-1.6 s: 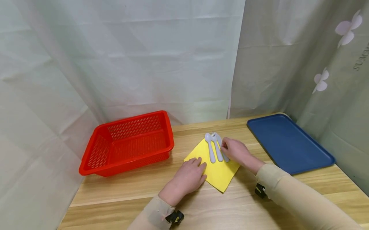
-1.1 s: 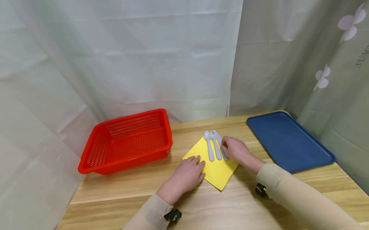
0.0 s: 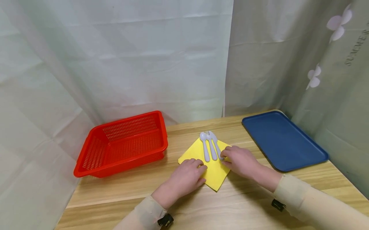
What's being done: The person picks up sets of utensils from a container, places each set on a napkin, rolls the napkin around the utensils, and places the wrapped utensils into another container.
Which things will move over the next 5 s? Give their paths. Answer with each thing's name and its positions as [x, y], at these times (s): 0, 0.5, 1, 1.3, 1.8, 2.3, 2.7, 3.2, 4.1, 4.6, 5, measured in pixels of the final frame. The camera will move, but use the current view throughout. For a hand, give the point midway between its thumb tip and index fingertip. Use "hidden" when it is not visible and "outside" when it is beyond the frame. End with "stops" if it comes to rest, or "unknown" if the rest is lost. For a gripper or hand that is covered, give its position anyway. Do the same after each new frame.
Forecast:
yellow napkin: [209, 163] [209, 163] [209, 162] [209, 162] [210, 161] [210, 159] [210, 158] [209, 156] [210, 154] stops
left hand: [199, 175] [201, 179] [201, 182] [201, 182] [202, 183] [202, 182] [199, 175] [199, 167] [197, 152] stops
right hand: [217, 162] [216, 175] [218, 180] [218, 180] [217, 178] [217, 173] [216, 172] [217, 171] [216, 156] [217, 153] [217, 153]

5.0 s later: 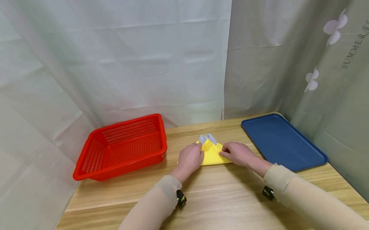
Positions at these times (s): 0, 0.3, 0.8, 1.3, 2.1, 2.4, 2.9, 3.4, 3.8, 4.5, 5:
left hand: [196, 152] [195, 151] [195, 152] [194, 152] [193, 151] [194, 148] [203, 158] [208, 164] stops

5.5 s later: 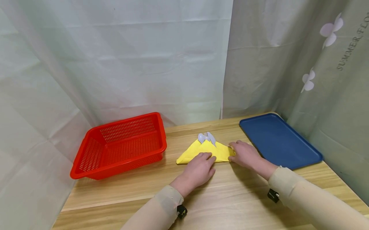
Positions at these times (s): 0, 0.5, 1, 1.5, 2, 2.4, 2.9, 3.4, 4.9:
left hand: [209, 164] [209, 164] [209, 164] [211, 163] [211, 163] [211, 163] [211, 163] [211, 163] [204, 158]
right hand: [224, 153] [225, 157] [225, 156] [227, 158] [224, 160] [224, 158] [220, 157] [216, 157] [211, 161]

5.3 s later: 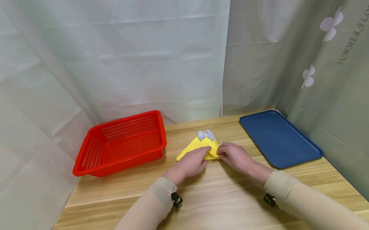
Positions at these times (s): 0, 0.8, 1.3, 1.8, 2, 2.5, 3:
left hand: [203, 154] [201, 154] [202, 156] [203, 160] stops

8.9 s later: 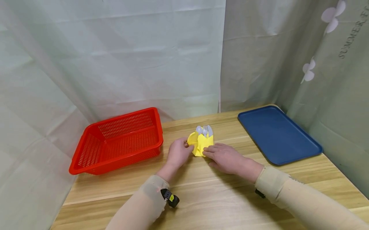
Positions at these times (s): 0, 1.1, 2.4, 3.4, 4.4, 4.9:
yellow napkin: [201, 144] [205, 142] [209, 144] [207, 144] stops
left hand: [186, 144] [194, 149] [201, 152] [201, 159] [202, 165] [200, 167]
right hand: [201, 159] [201, 160] [209, 169] [211, 158] [208, 159] [209, 159]

